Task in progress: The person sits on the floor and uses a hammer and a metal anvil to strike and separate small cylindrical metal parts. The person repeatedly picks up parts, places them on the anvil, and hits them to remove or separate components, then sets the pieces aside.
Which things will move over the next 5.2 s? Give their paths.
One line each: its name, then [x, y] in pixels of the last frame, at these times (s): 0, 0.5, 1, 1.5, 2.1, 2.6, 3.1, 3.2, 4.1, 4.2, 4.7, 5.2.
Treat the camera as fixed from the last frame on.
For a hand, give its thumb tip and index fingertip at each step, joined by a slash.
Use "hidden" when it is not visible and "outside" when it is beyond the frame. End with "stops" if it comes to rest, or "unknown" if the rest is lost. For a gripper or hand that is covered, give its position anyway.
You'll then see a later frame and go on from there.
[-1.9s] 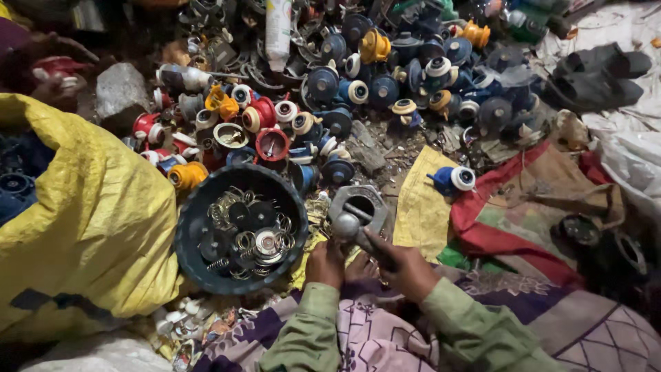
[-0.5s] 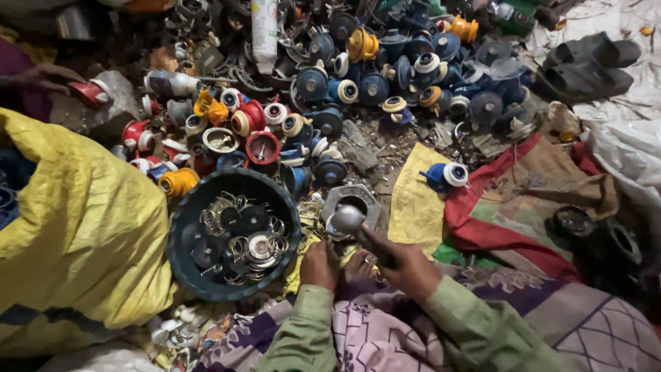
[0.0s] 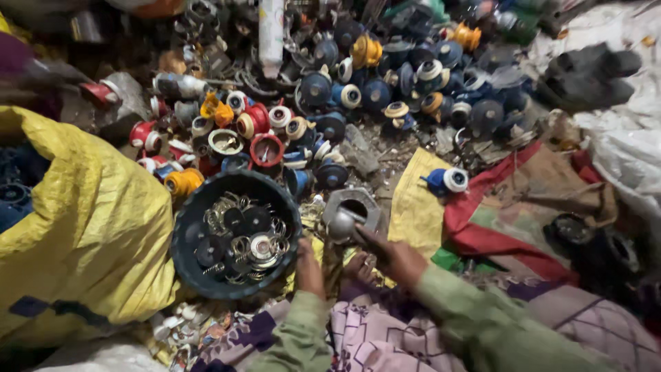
metal hammer: [354, 234] [426, 168] [355, 221] [353, 232] [426, 252] [419, 245] [419, 244] [420, 243] [420, 241] [418, 239] [417, 243] [423, 231]
cream and blue-grey regulator valve part: [338, 230] [339, 228] [339, 228] [339, 228] [339, 228] [340, 223] [338, 228] [340, 229] [346, 225] [342, 229] [342, 218] [346, 215]
left hand: [306, 246]/[306, 240] [287, 250]/[313, 240] [283, 252]/[318, 240] [279, 256]/[308, 244] [336, 243]/[330, 244] [330, 245]/[341, 245] [337, 248]/[347, 255] [344, 252]/[340, 254] [331, 250]/[331, 247] [331, 253]/[331, 249] [336, 238]/[334, 241] [332, 235]/[328, 228]
right hand: [376, 261]/[357, 223] [409, 219]/[420, 212] [373, 257]/[362, 217] [373, 259]/[352, 225] [407, 250]/[409, 242] [405, 249]/[409, 245] [406, 245]/[409, 248] [406, 246]/[410, 248] [403, 242]/[407, 245] [407, 238]/[409, 242] [407, 241]/[410, 245] [415, 243]/[417, 237]

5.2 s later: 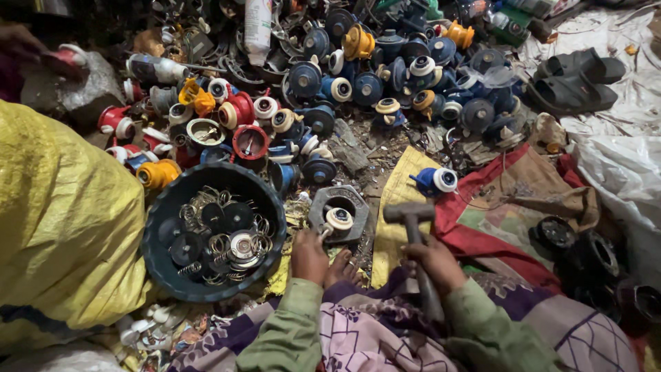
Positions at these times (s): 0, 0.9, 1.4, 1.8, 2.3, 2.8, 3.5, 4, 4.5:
metal hammer: [414, 236] [415, 175] [372, 204] [361, 205] [453, 150] [369, 206] [420, 257] [413, 270] [413, 270]
cream and blue-grey regulator valve part: [339, 219] [337, 219] [337, 219] [337, 219] [337, 219] [337, 219] [353, 222] [369, 234] [376, 253]
left hand: [320, 236]/[316, 228] [285, 234]/[303, 224] [283, 237]/[300, 226] [286, 238]/[302, 225] [287, 238]/[305, 228] [285, 236]/[303, 226] [327, 238]/[323, 234] [331, 246]/[332, 248] [362, 250]/[350, 254]
right hand: [406, 247]/[407, 241] [401, 227]/[422, 197] [377, 248]/[380, 207] [361, 249]/[368, 208] [423, 219]/[451, 179] [376, 246]/[377, 205] [401, 273]/[405, 265] [391, 227]/[381, 223] [383, 242]/[374, 259]

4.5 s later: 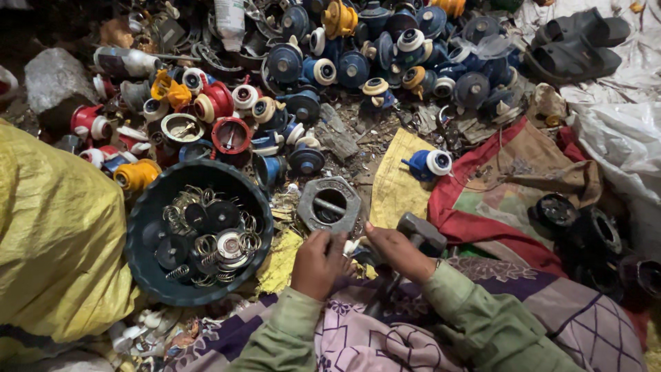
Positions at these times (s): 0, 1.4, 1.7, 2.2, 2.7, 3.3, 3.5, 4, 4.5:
cream and blue-grey regulator valve part: [351, 247] [346, 243] [331, 233] [320, 229] [298, 227] [319, 231] [330, 236] [345, 245] [335, 235]
left hand: [347, 238]/[336, 242] [330, 237]/[347, 248] [322, 231]/[327, 260] [312, 227]/[325, 249] [302, 225]/[313, 252] [308, 234]/[329, 240] [320, 235]/[339, 244] [332, 234]/[342, 251] [320, 229]/[332, 255]
right hand: [370, 227]/[363, 245] [383, 209]/[356, 234] [392, 200]/[353, 221] [373, 230]/[375, 225] [417, 212]/[415, 186] [355, 252]/[350, 244] [354, 251]/[348, 226] [351, 270]/[346, 234] [357, 250]/[353, 224]

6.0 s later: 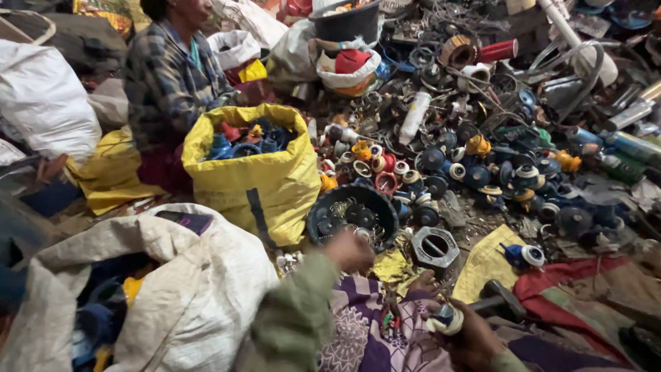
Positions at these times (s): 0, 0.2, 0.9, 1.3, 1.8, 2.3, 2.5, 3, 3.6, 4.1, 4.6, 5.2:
metal hammer: [490, 304] [490, 304] [490, 304] [490, 304] [490, 304] [490, 304] [490, 304] [490, 304] [504, 317] [462, 252] [476, 253] [487, 249]
cream and blue-grey regulator valve part: [446, 319] [450, 326] [454, 346] [442, 335] [435, 298] [434, 279] [432, 279] [430, 284] stops
left hand: [370, 257]/[366, 251] [286, 172]/[271, 168] [422, 371]/[416, 356] [440, 371]/[418, 357] [423, 309]/[431, 320] [424, 289]/[432, 298] [424, 293]/[433, 301] [425, 301]/[433, 308] [426, 297]/[433, 303] [428, 300]/[432, 309] [428, 297]/[432, 303] [428, 303]/[430, 310]
right hand: [449, 301]/[436, 299] [456, 305]/[433, 311] [466, 305]/[435, 328] [450, 302]/[435, 328] [485, 295]/[480, 303] [476, 306]/[493, 322] [479, 304]/[477, 321] [539, 269]/[544, 268] [496, 315]/[492, 318] [470, 295]/[476, 262] [477, 298]/[490, 270] [488, 293]/[500, 269]

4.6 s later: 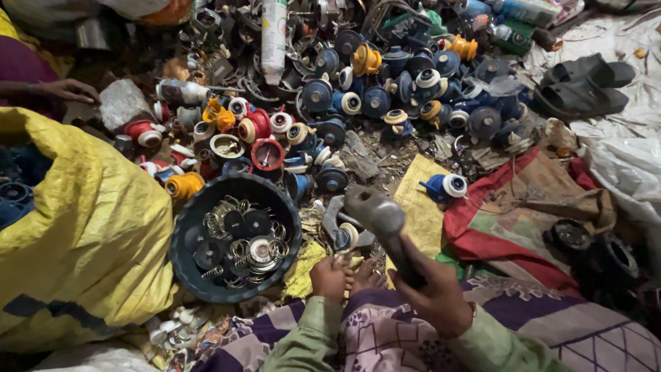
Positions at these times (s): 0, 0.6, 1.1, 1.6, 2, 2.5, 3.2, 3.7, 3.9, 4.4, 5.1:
metal hammer: [384, 226] [396, 215] [388, 227] [362, 240] [394, 238] [399, 253] stops
cream and blue-grey regulator valve part: [346, 237] [346, 239] [345, 242] [321, 240] hidden hidden [363, 260] [359, 262] [357, 267] [363, 267] [365, 265]
left hand: [342, 260]/[348, 265] [344, 264]/[349, 270] [336, 266]/[335, 269] [326, 266]/[323, 265] [324, 274]/[315, 277] [311, 276]/[309, 250] [356, 278]/[356, 253] [334, 258]/[348, 241] [350, 265]/[356, 251] [373, 275]/[361, 260] [329, 256]/[323, 257]
right hand: [397, 281]/[405, 237] [409, 273]/[417, 232] [396, 273]/[400, 230] [383, 284]/[375, 248] [396, 264]/[394, 251] [381, 282]/[395, 262] [415, 234]/[384, 246] [380, 274]/[379, 273] [381, 274]/[383, 278] [382, 267]/[385, 277] [386, 258]/[381, 275]

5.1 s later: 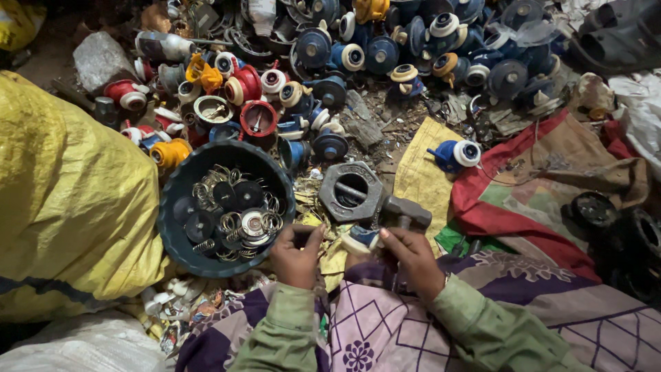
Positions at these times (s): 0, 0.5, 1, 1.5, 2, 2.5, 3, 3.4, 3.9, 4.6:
left hand: [322, 229]/[316, 229] [331, 227]/[347, 224] [360, 263]/[354, 220] [348, 254]/[354, 224] [334, 241]/[345, 229] [349, 243]/[360, 237] [349, 242]/[358, 246] [354, 242]/[361, 244] [356, 241]/[361, 246] [347, 238]/[351, 223]
right hand: [385, 232]/[378, 249] [383, 233]/[373, 244] [388, 234]/[377, 247] [383, 235]/[375, 251] [375, 248]/[375, 240] [369, 257]/[371, 240] [369, 254]/[369, 240] [371, 253]/[370, 242] [370, 252]/[369, 238] [383, 235]/[374, 231]

